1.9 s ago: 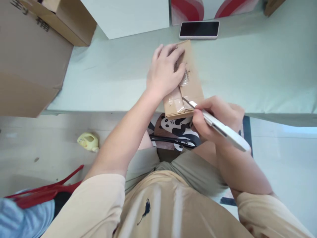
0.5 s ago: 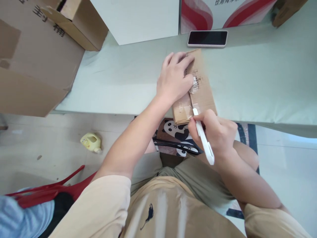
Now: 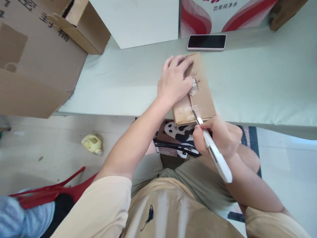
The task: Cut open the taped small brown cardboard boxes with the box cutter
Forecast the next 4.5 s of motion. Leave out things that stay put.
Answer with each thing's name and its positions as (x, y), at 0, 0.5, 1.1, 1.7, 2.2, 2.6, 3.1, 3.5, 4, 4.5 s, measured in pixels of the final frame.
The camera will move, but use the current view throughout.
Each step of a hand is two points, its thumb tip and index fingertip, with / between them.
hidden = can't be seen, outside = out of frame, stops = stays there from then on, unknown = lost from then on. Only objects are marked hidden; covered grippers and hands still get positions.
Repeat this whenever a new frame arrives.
white box cutter: (214, 149) (252, 123) (228, 106) (220, 151) (207, 145) (203, 146) (213, 149) (228, 156) (205, 142) (211, 147)
left hand: (184, 78)/(191, 62) (185, 75)/(188, 66) (191, 128)/(182, 93) (193, 124)/(182, 102) (191, 125)/(182, 105) (189, 125)/(182, 105) (193, 122)/(183, 102) stops
right hand: (200, 126)/(204, 134) (226, 111)/(230, 111) (214, 95)/(218, 89) (202, 124)/(200, 128) (195, 122)/(195, 131) (196, 125)/(196, 134) (202, 125)/(200, 132) (207, 126)/(205, 132) (198, 123)/(196, 129) (202, 127)/(200, 133)

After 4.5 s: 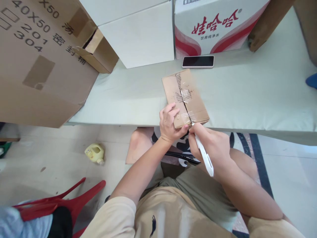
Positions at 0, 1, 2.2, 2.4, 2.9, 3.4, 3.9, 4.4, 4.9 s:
white box cutter: (203, 150) (221, 143) (233, 131) (236, 125) (242, 117) (245, 117) (234, 115) (231, 114) (232, 117)
small taped brown cardboard box: (185, 99) (184, 98) (187, 95) (187, 94) (184, 97) (184, 97) (180, 96) (180, 94) (178, 92)
left hand: (189, 127)/(180, 111) (189, 126)/(179, 109) (196, 124)/(198, 120) (197, 124)/(197, 120) (187, 116)/(187, 121) (191, 123)/(179, 101) (176, 117)/(174, 103) (174, 116)/(174, 105) (167, 108)/(168, 95)
right hand: (195, 132)/(194, 138) (201, 127)/(202, 127) (233, 118)/(206, 124) (241, 114)/(210, 122) (258, 104)/(224, 113) (261, 103)/(226, 109) (231, 102)/(223, 101) (223, 102)/(218, 102) (229, 104)/(218, 104)

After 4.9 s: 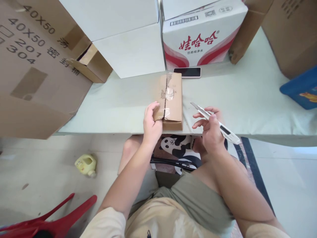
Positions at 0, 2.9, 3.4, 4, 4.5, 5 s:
white box cutter: (217, 124) (208, 129) (207, 132) (205, 129) (206, 128) (199, 130)
small taped brown cardboard box: (168, 101) (170, 152) (168, 153) (168, 151) (168, 151) (164, 151)
right hand: (212, 113)/(204, 112) (199, 127)/(193, 127) (196, 134)/(192, 129) (194, 131)/(191, 126) (195, 129)/(193, 123) (186, 130)/(187, 127)

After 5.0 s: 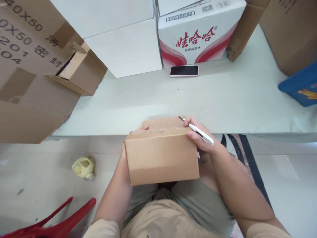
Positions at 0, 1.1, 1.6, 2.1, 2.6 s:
white box cutter: (198, 132) (197, 129) (203, 125) (207, 124) (207, 124)
small taped brown cardboard box: (162, 153) (166, 155) (169, 148) (170, 152) (171, 152)
right hand: (185, 132)/(186, 128) (185, 128)/(187, 130) (191, 121)/(192, 126) (195, 119)/(193, 125) (196, 119)/(193, 123)

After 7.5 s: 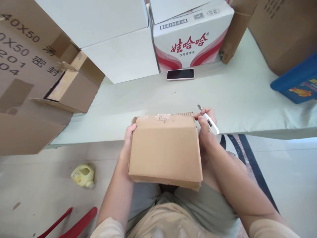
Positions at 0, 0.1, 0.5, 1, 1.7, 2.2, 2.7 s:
white box cutter: (210, 121) (211, 121) (207, 126) (202, 124) (207, 122) (214, 119) (208, 123)
small taped brown cardboard box: (165, 150) (163, 145) (155, 122) (160, 123) (164, 123) (173, 116) (166, 114)
right hand: (198, 115)/(200, 115) (200, 116)/(202, 115) (190, 128)/(196, 116) (184, 125)/(194, 114) (192, 119)/(196, 111) (204, 114)/(206, 107) (197, 114)/(200, 109)

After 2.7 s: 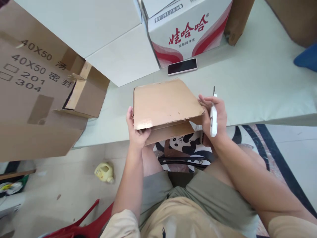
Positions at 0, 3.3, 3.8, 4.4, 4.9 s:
white box cutter: (213, 116) (199, 98) (199, 98) (195, 102) (186, 122)
small brown box with tabbed flaps: (88, 91) (88, 91) (106, 94) (139, 100) (156, 103)
left hand: (152, 126)/(133, 107) (136, 114)/(137, 110) unknown
right hand: (201, 107)/(203, 101) (195, 100)/(196, 97) (195, 100)/(195, 97) (182, 102)/(187, 96) (168, 120)/(168, 115)

